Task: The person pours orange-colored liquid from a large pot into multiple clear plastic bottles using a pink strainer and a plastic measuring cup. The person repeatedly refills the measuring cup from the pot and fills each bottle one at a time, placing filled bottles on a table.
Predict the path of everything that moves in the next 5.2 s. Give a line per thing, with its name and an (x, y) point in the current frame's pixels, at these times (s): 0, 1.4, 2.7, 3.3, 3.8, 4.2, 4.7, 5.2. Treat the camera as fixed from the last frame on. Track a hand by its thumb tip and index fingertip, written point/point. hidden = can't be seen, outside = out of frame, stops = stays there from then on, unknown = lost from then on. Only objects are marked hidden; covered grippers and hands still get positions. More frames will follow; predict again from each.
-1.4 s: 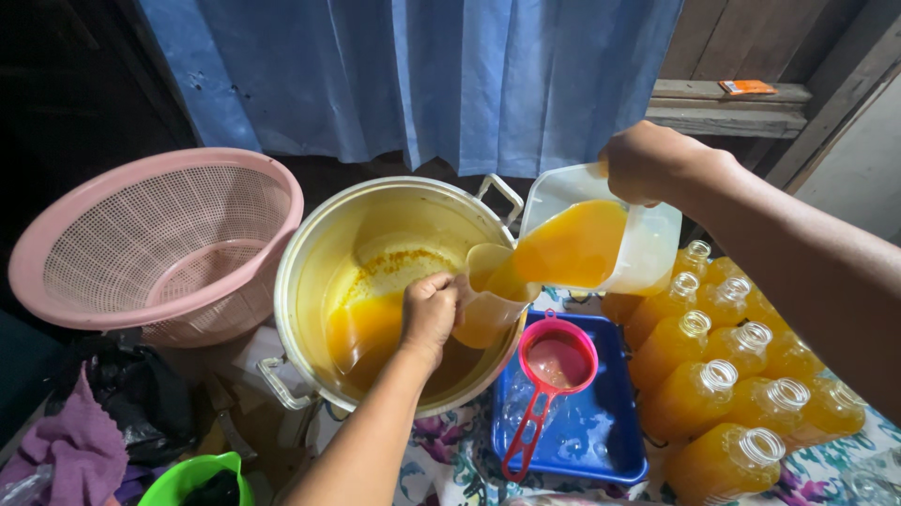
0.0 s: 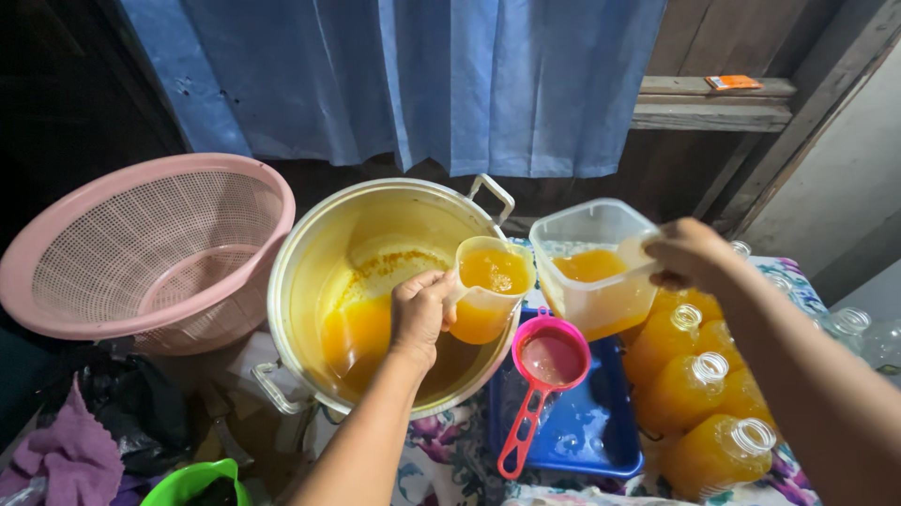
plastic measuring cup: (489, 290) (479, 297) (491, 332) stops
square translucent plastic dipper: (597, 267) (580, 342) (582, 326) stops
left hand: (451, 271)/(458, 288) (439, 268)/(441, 286) (464, 284)/(459, 306) (471, 286)/(468, 307) (472, 285)/(473, 303) (476, 286)/(471, 305) stops
right hand: (649, 247)/(647, 256) (613, 366)/(618, 372) (589, 351)/(585, 351) stops

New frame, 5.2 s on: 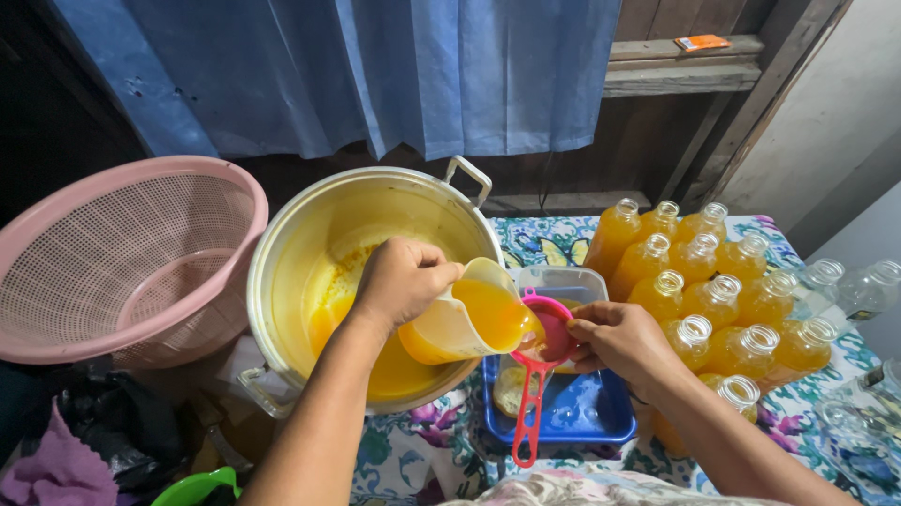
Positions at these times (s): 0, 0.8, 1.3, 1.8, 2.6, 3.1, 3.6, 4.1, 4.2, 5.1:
left hand: (458, 269)/(447, 284) (468, 268)/(450, 279) (473, 268)/(453, 278) (475, 267)/(456, 276) (482, 267)/(463, 274) (487, 266)/(468, 275) (488, 266)/(474, 274) (490, 270)/(477, 275) (491, 269)/(479, 273) (501, 267)/(489, 274)

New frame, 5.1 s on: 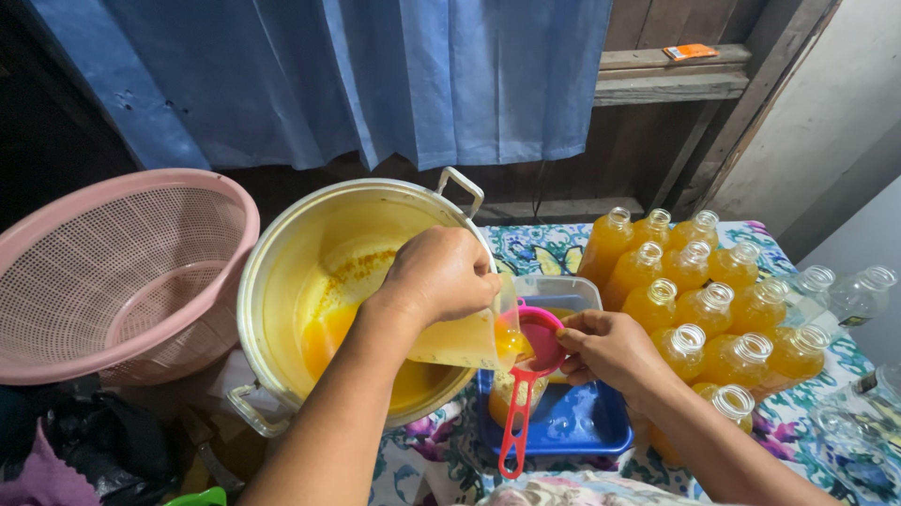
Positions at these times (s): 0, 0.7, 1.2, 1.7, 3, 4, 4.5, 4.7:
plastic measuring cup: (467, 333) (478, 334) (484, 338) (490, 341) (479, 299) (525, 275) (540, 287) (545, 287)
pink strainer with funnel: (534, 349) (534, 348) (534, 348) (536, 348) (531, 343) (592, 390) (580, 409) (574, 411)
left hand: (490, 279)/(478, 287) (498, 283)/(488, 286) (508, 289)/(499, 286) (517, 286)/(514, 281) (492, 247)/(475, 251) (479, 231)/(475, 262) (498, 242)/(494, 274) (504, 244)/(502, 273)
right hand: (563, 330)/(557, 333) (562, 331)/(558, 333) (563, 331)/(559, 332) (564, 331)/(559, 332) (565, 328)/(558, 328) (621, 378)/(624, 372) (602, 401)/(606, 397) (594, 403)/(599, 398)

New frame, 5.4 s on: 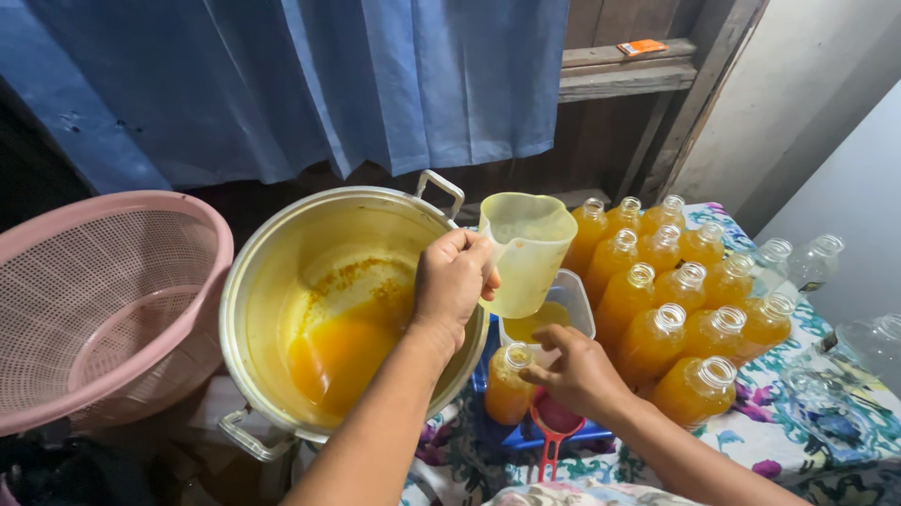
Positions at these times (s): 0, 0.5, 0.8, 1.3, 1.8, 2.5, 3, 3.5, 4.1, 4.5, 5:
plastic measuring cup: (524, 253) (502, 255) (520, 235) (613, 242) (671, 254) (666, 256) (689, 246) (723, 230) (754, 208) (644, 172) (535, 217)
clear plastic bottle: (510, 385) (507, 385) (544, 344) (790, 302) (796, 363) (748, 388) (757, 385) stops
clear plastic bottle: (814, 263) (814, 263) (814, 263) (814, 263) (814, 263) (814, 263) (814, 263) (810, 270) (816, 270) (810, 182) (543, 367)
left hand: (487, 241)/(492, 259) (466, 241)/(472, 261) (483, 226)/(492, 244) (573, 227)/(580, 244) (625, 240)/(635, 253) (621, 242)/(632, 254) (642, 232)/(655, 245) (675, 219)/(687, 232) (703, 198)/(718, 208) (597, 172)/(607, 183) (489, 218)/(500, 233)
right hand: (526, 374)/(537, 338) (505, 360)/(516, 338) (554, 312)/(572, 293) (823, 253)/(857, 233) (811, 329)/(841, 316) (751, 364)/(775, 348) (795, 321)/(799, 315) (818, 269)/(844, 246) (851, 251)/(857, 249) outside/(899, 149) (556, 344)/(563, 336)

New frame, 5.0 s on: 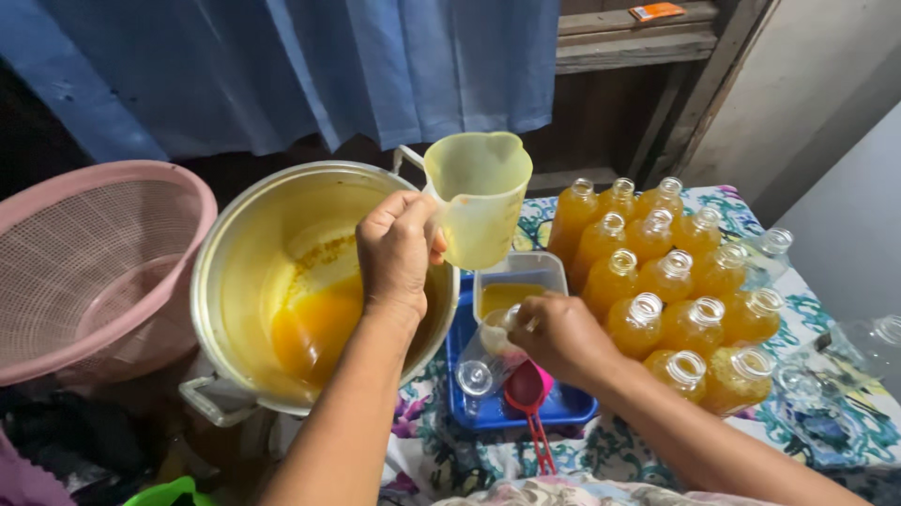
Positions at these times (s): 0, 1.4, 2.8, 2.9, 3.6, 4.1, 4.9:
plastic measuring cup: (476, 198) (61, 329) (42, 278) outside (141, 183) (292, 170) (382, 201)
pink strainer with funnel: (527, 389) (539, 392) (501, 316) (495, 326) stops
clear plastic bottle: (493, 351) (450, 375) stops
left hand: (427, 198)/(438, 214) (362, 262)/(372, 275) (356, 235)/(362, 249) (367, 233)/(372, 250) (386, 213)/(396, 209) (414, 192)/(423, 195) (416, 263)/(428, 258)
right hand: (508, 329)/(519, 321) (562, 395)/(575, 372) (532, 312)/(532, 311) (524, 323)/(527, 320) (512, 265)/(524, 274) (498, 167)/(532, 139) (494, 220)/(499, 212)

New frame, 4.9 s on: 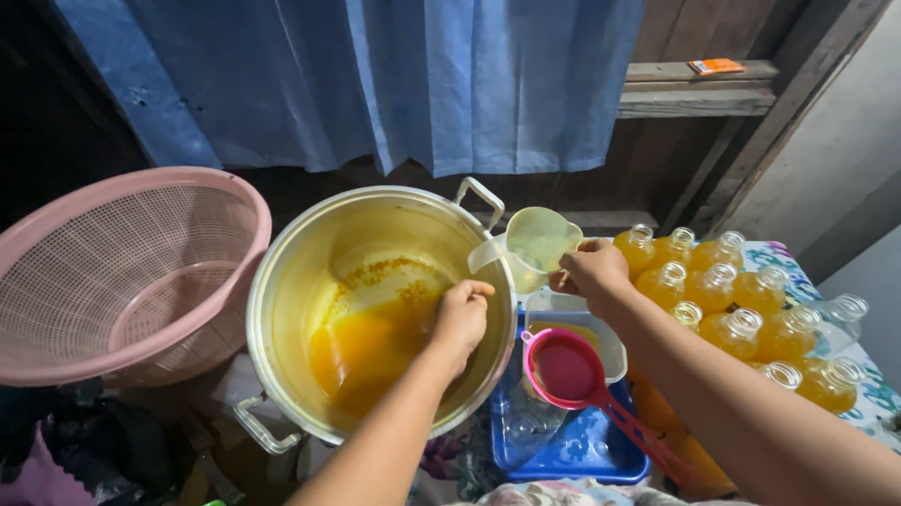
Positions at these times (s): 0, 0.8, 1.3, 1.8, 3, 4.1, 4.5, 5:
plastic measuring cup: (536, 249) (549, 271) stops
square translucent plastic dipper: (577, 340) (577, 340) (578, 337) (573, 342) (599, 375) (636, 292) (632, 303) (628, 300)
pink strainer with funnel: (567, 371) (567, 371) (567, 371) (566, 378) (532, 398) (547, 365) (539, 371) (535, 363)
left hand: (481, 297)/(492, 293) (492, 302)/(501, 297) (559, 377)/(545, 302) (560, 413)/(555, 336) (510, 386)/(534, 372) (527, 351)/(526, 316) (527, 312)/(482, 320) (570, 396)/(580, 412)
right hand: (564, 260)/(567, 253) (568, 278)/(563, 288) (604, 309)/(614, 300) (612, 340)/(616, 340) (646, 351)/(643, 330) (690, 263)/(694, 240) (683, 271)/(693, 246) (680, 270)/(687, 243)

